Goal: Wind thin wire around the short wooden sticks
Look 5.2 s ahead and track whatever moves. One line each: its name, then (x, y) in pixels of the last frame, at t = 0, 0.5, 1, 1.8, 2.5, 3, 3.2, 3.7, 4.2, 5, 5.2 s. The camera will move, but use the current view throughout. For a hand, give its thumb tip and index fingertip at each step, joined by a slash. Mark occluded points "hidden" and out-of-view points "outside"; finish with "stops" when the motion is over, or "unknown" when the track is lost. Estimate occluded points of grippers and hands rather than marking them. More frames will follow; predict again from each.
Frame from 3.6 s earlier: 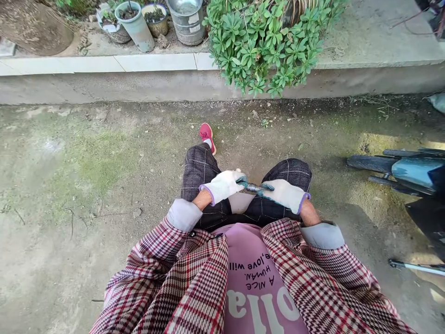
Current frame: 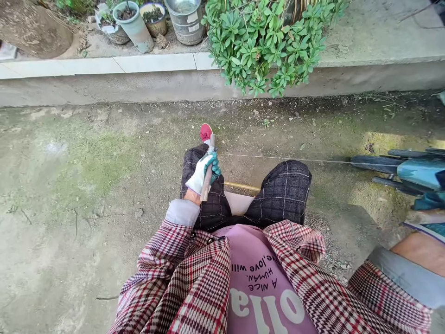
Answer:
short thick wooden stick wound with wire: hidden hidden hidden (261, 171) (243, 203) (259, 174) (263, 172) (259, 183) (255, 195) (248, 202) (251, 196)
longer thin wooden stick with wire: (209, 168) (228, 166) (244, 165) (238, 164) (240, 162) (237, 162) (236, 162) (235, 163) (228, 171) stops

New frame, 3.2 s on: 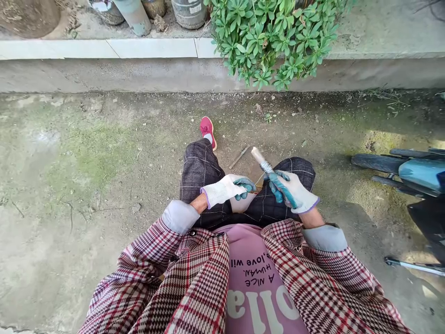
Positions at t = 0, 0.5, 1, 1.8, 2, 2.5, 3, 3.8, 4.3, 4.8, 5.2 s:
short thick wooden stick wound with wire: (268, 169) (263, 180) (258, 192) (252, 199) (254, 193) (263, 182) (253, 186) (250, 198) (265, 177) (253, 190) (261, 176)
longer thin wooden stick with wire: (240, 158) (239, 159) (231, 167) (230, 167) (229, 166) hidden hidden (232, 170) (223, 166) stops
left hand: (250, 191)/(253, 191) (246, 187)/(243, 189) (246, 185)/(244, 186) (245, 185)/(245, 186) (244, 184)/(244, 186) (245, 185)/(245, 187) (243, 182)/(245, 183) (243, 184)/(242, 187) (250, 187)/(251, 188) (244, 188)/(241, 191) (250, 187)/(252, 186)

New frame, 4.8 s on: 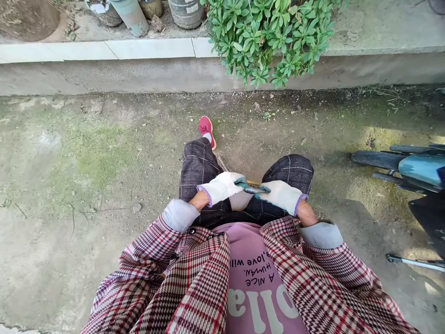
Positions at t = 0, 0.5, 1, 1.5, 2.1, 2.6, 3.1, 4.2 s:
short thick wooden stick wound with wire: (252, 188) (259, 174) (247, 171) (249, 192) (257, 170) (256, 187) (252, 188) (242, 196)
left hand: (243, 186)/(240, 189) (249, 184)/(251, 184) (246, 173)/(241, 171) (247, 186)/(246, 186) (246, 183)/(249, 183) (243, 185)/(245, 185) unknown
right hand: (258, 196)/(260, 198) (260, 180)/(263, 186) (257, 184)/(258, 180) (260, 199)/(262, 204) (266, 181)/(266, 187) (266, 191)/(268, 193) (261, 195)/(263, 199) (260, 203)/(262, 204)

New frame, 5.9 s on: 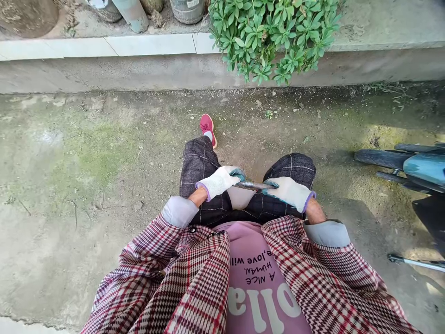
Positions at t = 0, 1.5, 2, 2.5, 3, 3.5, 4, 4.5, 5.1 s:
short thick wooden stick wound with wire: (254, 185) (256, 179) (255, 166) (258, 163) (256, 185) (271, 187) (284, 185) (331, 152) (398, 169)
longer thin wooden stick with wire: hidden (254, 163) hidden hidden hidden (249, 156) (231, 133) (238, 130) (255, 107)
right hand: (266, 189)/(266, 191) (267, 184)/(266, 185) (263, 178)/(266, 183) (261, 173)/(266, 178) (269, 198)/(268, 200) (281, 198)/(277, 202) (294, 198)/(284, 197) (326, 180)/(305, 179) (382, 195)/(341, 192)

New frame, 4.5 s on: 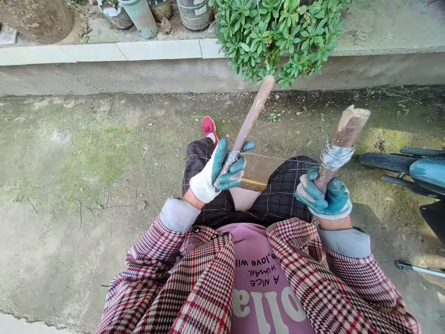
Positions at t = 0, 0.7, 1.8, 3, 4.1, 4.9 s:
short thick wooden stick wound with wire: (337, 153) (406, 169) (424, 170) (294, 98) (329, 77) (268, 164)
longer thin wooden stick with wire: (245, 131) (263, 108) (270, 142) (239, 144) (241, 167) (241, 157)
left hand: (230, 136)/(253, 148) (248, 160)/(252, 153) (251, 165)/(244, 145) (242, 157)/(241, 152) (242, 156)/(242, 147) (257, 179)/(255, 182)
right hand: (332, 180)/(311, 179) (390, 195)/(348, 192) outside/(393, 157) (309, 122)/(293, 122) (324, 125)/(305, 118) (278, 180)/(275, 187)

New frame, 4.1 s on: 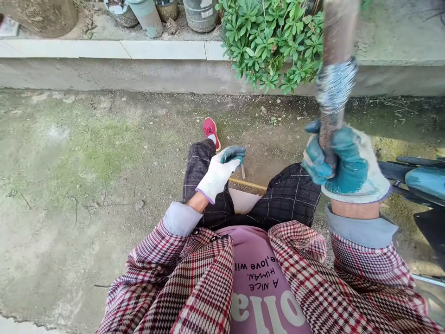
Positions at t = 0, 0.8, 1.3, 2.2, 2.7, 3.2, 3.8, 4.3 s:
short thick wooden stick wound with wire: (335, 88) (269, 169) (258, 184) (259, 188) (264, 189) (261, 185) (274, 168) (259, 188)
longer thin wooden stick with wire: (243, 170) (243, 160) (241, 160) (240, 160) (238, 160) (237, 159) (235, 160) (233, 163)
left hand: (244, 160)/(244, 150) (258, 183)/(256, 185) (249, 184)/(248, 184) (250, 188)/(247, 189) (248, 186)/(249, 187) (246, 182)/(248, 185) (251, 183)/(254, 183) (246, 185)/(246, 187)
right hand: (329, 135)/(309, 126) (279, 184)/(276, 191) (269, 193)/(269, 194) (269, 196)/(270, 198) (274, 199)/(276, 200) (271, 193)/(270, 194) (279, 184)/(281, 186) (273, 195)/(271, 196)

